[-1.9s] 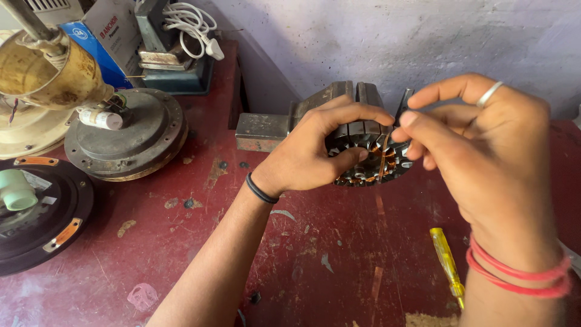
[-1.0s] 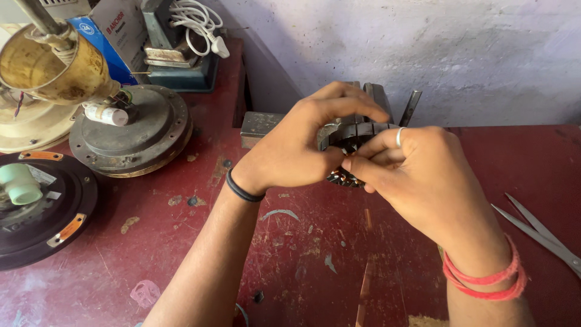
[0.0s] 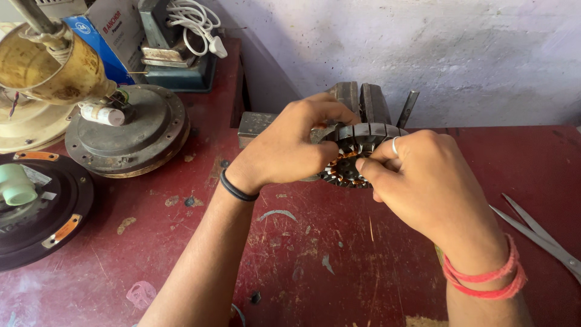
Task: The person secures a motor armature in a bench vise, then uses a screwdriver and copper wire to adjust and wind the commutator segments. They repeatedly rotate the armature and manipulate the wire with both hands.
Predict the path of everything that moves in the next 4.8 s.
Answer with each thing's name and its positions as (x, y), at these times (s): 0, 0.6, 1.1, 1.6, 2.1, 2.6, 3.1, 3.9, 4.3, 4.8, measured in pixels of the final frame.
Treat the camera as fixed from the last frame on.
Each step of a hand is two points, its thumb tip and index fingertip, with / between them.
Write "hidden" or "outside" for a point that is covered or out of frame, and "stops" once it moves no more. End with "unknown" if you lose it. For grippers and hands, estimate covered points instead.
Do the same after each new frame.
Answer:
round slotted motor armature with copper windings: (365, 153) (371, 155) (374, 155) (373, 154) (371, 154) (366, 153) (369, 153) (376, 156) (371, 156) (366, 154)
thin copper wire: (370, 225) hidden hidden (352, 209) (352, 209) (352, 209) (375, 217) (414, 193) (388, 206) (399, 226)
left hand: (328, 149)/(353, 129) (360, 154)/(367, 123) (366, 155)/(370, 120) (359, 148)/(375, 111) (356, 156)/(369, 116) (343, 155)/(370, 112) (371, 159)/(375, 115) (369, 156)/(388, 115) (363, 159)/(384, 115) (345, 156)/(374, 99)
right hand: (358, 165)/(370, 177) (358, 223)/(358, 225) (330, 267)/(341, 269) (386, 182)/(387, 146) (372, 155)/(379, 123) (380, 172)/(368, 155) (383, 199)/(380, 188) (413, 94)/(410, 92) (430, 116)/(415, 108) (374, 164)/(369, 168)

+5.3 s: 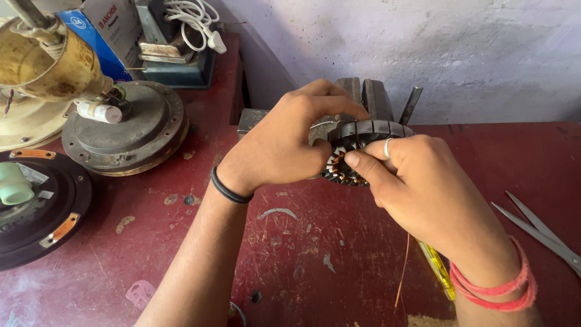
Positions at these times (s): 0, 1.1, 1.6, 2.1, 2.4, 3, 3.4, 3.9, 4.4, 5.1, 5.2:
thin copper wire: (407, 247) (426, 278) (354, 184) (351, 187) (350, 188) (346, 191) (346, 191) (353, 222) (421, 184) (422, 189) (419, 189)
left hand: (326, 146)/(366, 117) (345, 161)/(365, 126) (348, 161)/(363, 128) (366, 156)/(361, 135) (364, 158)/(360, 133) (355, 155)/(366, 107) (336, 152)/(365, 96) (364, 154)/(368, 91) (370, 153)/(375, 104) (367, 154)/(390, 121) (366, 157)/(389, 118)
right hand: (349, 156)/(366, 185) (356, 173)/(373, 190) (347, 213)/(376, 220) (312, 265)/(342, 261) (360, 220)/(368, 206) (372, 156)/(371, 117) (374, 166)/(370, 143) (385, 183)/(376, 170) (411, 114)/(417, 106) (417, 96)/(426, 92) (417, 103)/(423, 98)

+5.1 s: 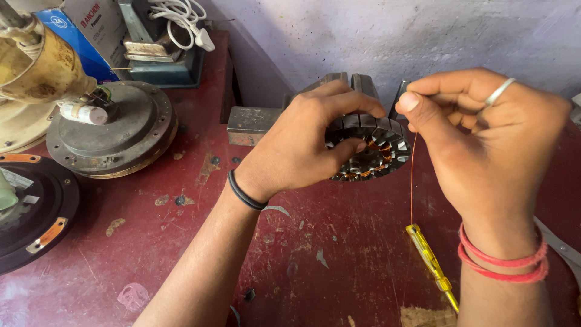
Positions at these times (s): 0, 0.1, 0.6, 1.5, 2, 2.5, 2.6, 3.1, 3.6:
round slotted motor armature with copper windings: (365, 150) (365, 150) (352, 148) (353, 145) (363, 146) (365, 146) (362, 145) (363, 149) (351, 149)
thin copper wire: (412, 182) (409, 182) (369, 164) (388, 212) (389, 252) (365, 222) (361, 216) (335, 184) (335, 184)
left hand: (358, 149)/(380, 114) (358, 151)/(379, 112) (342, 172)/(360, 110) (336, 159)/(351, 120) (345, 154)/(350, 122) (353, 149)/(357, 107) (351, 149)/(355, 107) (338, 163)/(359, 107) (307, 104)/(308, 94)
right hand: (406, 88)/(415, 84) (406, 95)/(412, 90) (376, 146)/(370, 137) (362, 167)/(360, 156) (366, 204)/(366, 205) (333, 256)/(331, 250) (337, 252)/(340, 239) (363, 159)/(362, 132) (356, 155)/(350, 136)

